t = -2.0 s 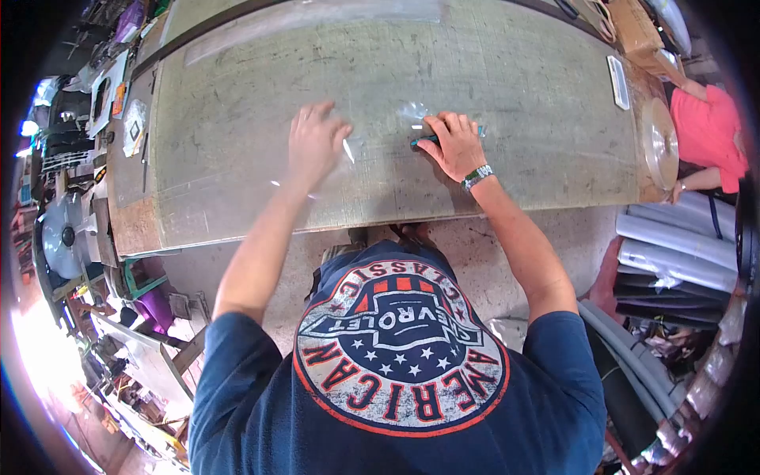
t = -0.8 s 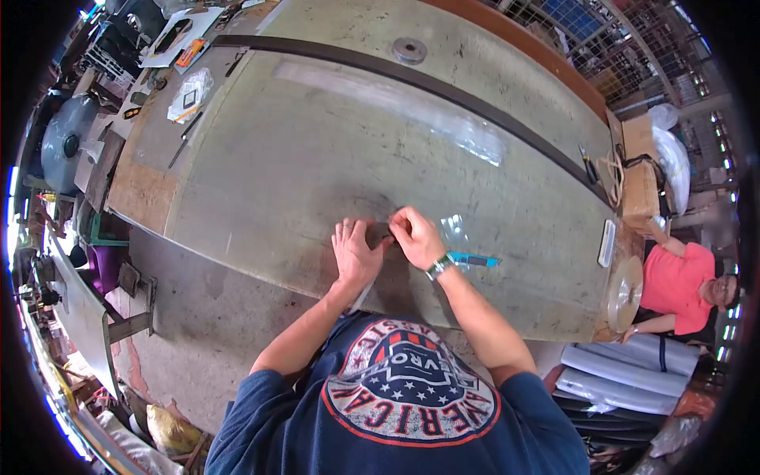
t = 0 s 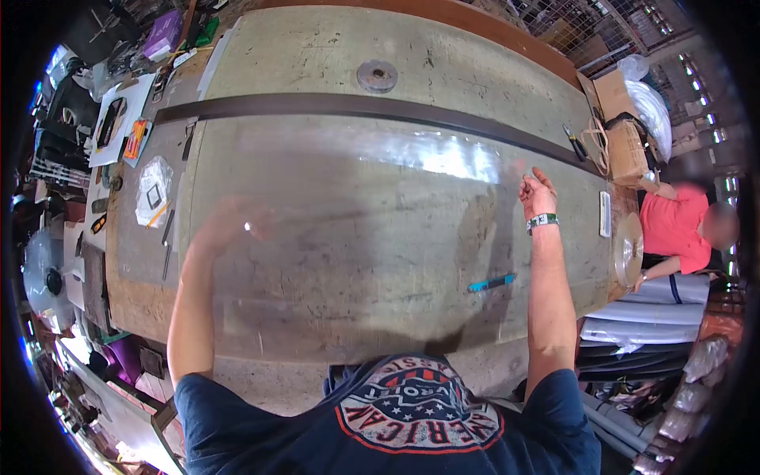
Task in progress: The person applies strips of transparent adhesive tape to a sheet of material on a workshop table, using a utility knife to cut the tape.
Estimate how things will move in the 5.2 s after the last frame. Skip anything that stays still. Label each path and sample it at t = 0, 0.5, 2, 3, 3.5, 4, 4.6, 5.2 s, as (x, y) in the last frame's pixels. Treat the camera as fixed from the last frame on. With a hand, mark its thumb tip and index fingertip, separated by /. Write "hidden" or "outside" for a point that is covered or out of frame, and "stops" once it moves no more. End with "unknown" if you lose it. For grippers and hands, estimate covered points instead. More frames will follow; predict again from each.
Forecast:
blue utility knife: (490, 283) (490, 283) (493, 281) (521, 244) stops
clear tape strip: (380, 178) (378, 153) (376, 129) stops
clear tape strip: hidden hidden (536, 331) (475, 364) (415, 387) (282, 361) (272, 362) (265, 365)
left hand: (265, 207)/(268, 217) (258, 136)/(248, 130) (493, 299)/(498, 275) (330, 334)/(320, 334) (191, 319)/(172, 310) (189, 314)/(181, 304) (222, 328)/(197, 325) (213, 329)/(191, 325)
right hand: (525, 176)/(532, 168) (500, 171)/(514, 167) (509, 290)/(510, 279) (510, 366)/(502, 363) (516, 383)/(513, 375) (461, 325)/(461, 322) stops

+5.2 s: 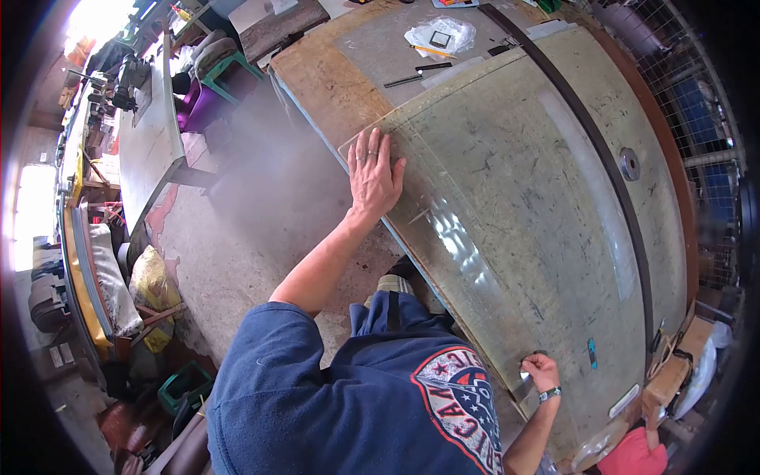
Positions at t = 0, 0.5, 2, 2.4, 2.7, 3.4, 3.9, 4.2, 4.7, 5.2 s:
clear tape strip: (449, 234) (456, 238) (490, 299) (488, 295) (464, 263) (467, 257) (500, 309) (503, 312) (513, 319) (516, 329)
left hand: (401, 161)/(385, 137) (400, 161)/(386, 137) (403, 159)/(388, 133) (401, 157)/(387, 132) (402, 163)/(390, 138) (405, 161)/(397, 141) (493, 224)/(498, 201) (529, 355)/(539, 363) (523, 351)/(531, 360) (524, 351)/(532, 360)
right hand: (524, 363)/(524, 362) (525, 364)/(525, 363) (508, 377)/(532, 365) (506, 377)/(532, 365) (508, 380)/(533, 366) (504, 378)/(531, 360) (503, 379)/(533, 368) (504, 379)/(533, 368) (509, 384)/(535, 372) (590, 360)/(599, 350)

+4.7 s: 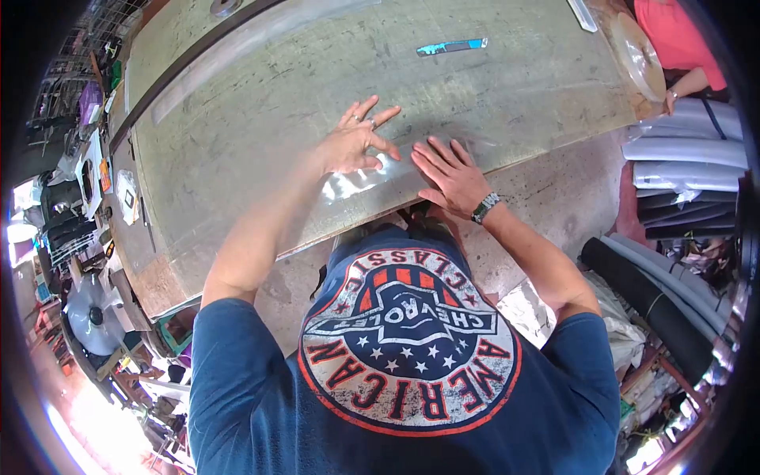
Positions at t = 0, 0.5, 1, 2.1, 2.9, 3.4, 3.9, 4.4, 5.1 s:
blue utility knife: (451, 46) (448, 47) (493, 60) (415, 186) (411, 180) (459, 182) (428, 135) (430, 124) (430, 124)
clear tape strip: (309, 192) (319, 193) (318, 196) (326, 189) (327, 191) (324, 190) (276, 210) (268, 216) (281, 133)
left hand: (376, 170)/(396, 158) (377, 168)/(397, 157) (377, 169)/(395, 157) (373, 169)/(397, 156) (370, 171)/(395, 157) (366, 167)/(397, 157) (354, 176)/(340, 160) (344, 168)/(334, 164) (207, 200)/(210, 203)
right hand: (422, 194)/(417, 154) (458, 52)/(445, 36) (471, 42)/(472, 54) (393, 170)/(391, 165) (387, 164)/(390, 162) (439, 181)/(445, 157) (419, 147)/(414, 128) (354, 162)/(348, 149) (385, 12)/(388, 22)

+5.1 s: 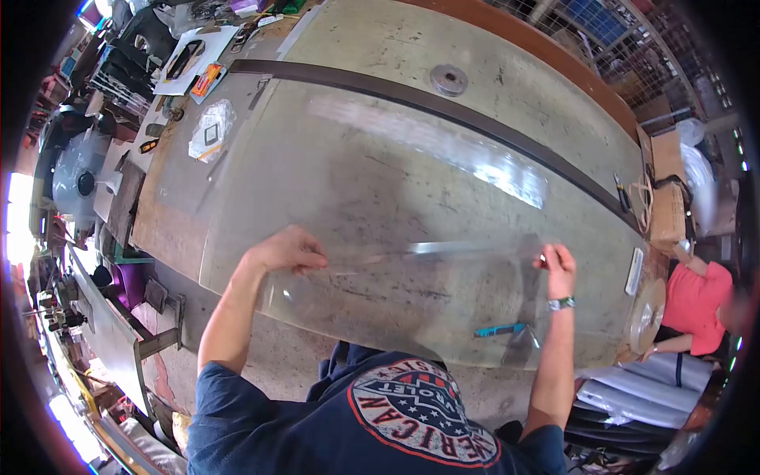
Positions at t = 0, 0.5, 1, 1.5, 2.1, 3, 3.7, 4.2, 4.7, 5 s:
blue utility knife: (503, 330) (503, 330) (503, 330) (503, 330) (503, 330) (504, 302) (537, 275) stops
clear tape strip: (410, 252) (423, 147) (432, 150) (439, 135) stops
clear tape strip: (534, 338) (534, 338) (534, 338) (534, 338) (526, 343) (506, 330) (509, 349) (525, 348) (560, 348) (559, 339)
left hand: (325, 264)/(322, 264) (312, 100)/(307, 103) (292, 93)/(290, 93) (354, 251)/(352, 253) (480, 340)/(486, 329) (479, 335)/(478, 321) (509, 361)/(514, 344) (530, 352)/(527, 348) (512, 345)/(508, 343) (516, 333)/(511, 337)
right hand: (549, 246)/(543, 251) (549, 182)/(547, 192) (560, 190)/(555, 197) (541, 320)/(548, 309) (519, 332)/(525, 324) (517, 310)/(521, 302) (533, 352)/(534, 347) (540, 361)/(541, 356) (619, 350)/(622, 344) (639, 328)/(648, 320)

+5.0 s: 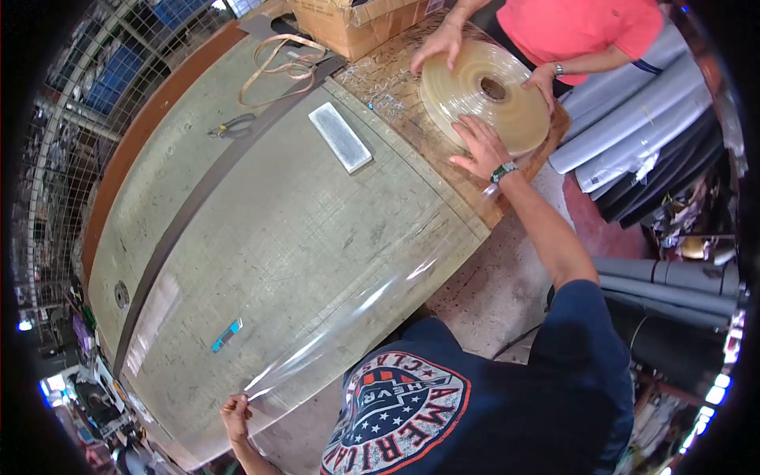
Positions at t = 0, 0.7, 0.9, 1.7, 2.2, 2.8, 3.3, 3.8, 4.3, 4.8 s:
clear tape strip: (344, 318) (305, 396) (250, 410) (229, 431) (228, 436) (216, 437) (211, 433) (211, 434) (219, 436) (227, 431)
left hand: (243, 396)/(245, 400) (192, 455)/(196, 457) (192, 441)/(195, 443) (237, 437)/(220, 411) (218, 458)/(219, 453) (193, 457)/(193, 456) (188, 454)/(189, 454) stops
right hand: (455, 154)/(455, 126) (335, 284)/(315, 255) (318, 384)/(290, 351) (232, 418)/(232, 416) (232, 422)/(235, 419) (231, 418)/(235, 417) (234, 418)/(237, 417) (234, 422)/(236, 421) (238, 425)/(241, 422) (250, 415)/(254, 410)

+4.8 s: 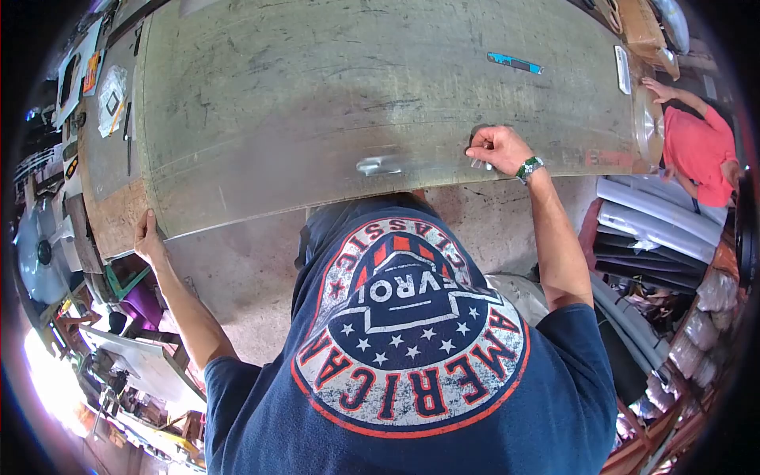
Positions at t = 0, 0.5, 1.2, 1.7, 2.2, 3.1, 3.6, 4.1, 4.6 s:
blue utility knife: (514, 62) (514, 62) (514, 62) (514, 62) (514, 62) (514, 62) (504, 65) (550, 112) (488, 197)
clear tape strip: (327, 172) (330, 170) (325, 167) (321, 168) (341, 160) (389, 158) (389, 165) (381, 163) (381, 163)
left hand: (150, 211)/(149, 210) (149, 212)/(148, 210) (150, 210)/(149, 209) (150, 210)/(150, 208) (284, 126)/(260, 105) (442, 158)/(465, 148) stops
right hand: (470, 154)/(478, 152) (475, 154)/(485, 152) (476, 154)/(493, 148) (476, 154)/(497, 146) (477, 153)/(496, 142) (516, 126)/(525, 121) (511, 66)/(513, 62) (553, 98)/(536, 111) (485, 183)/(475, 173)

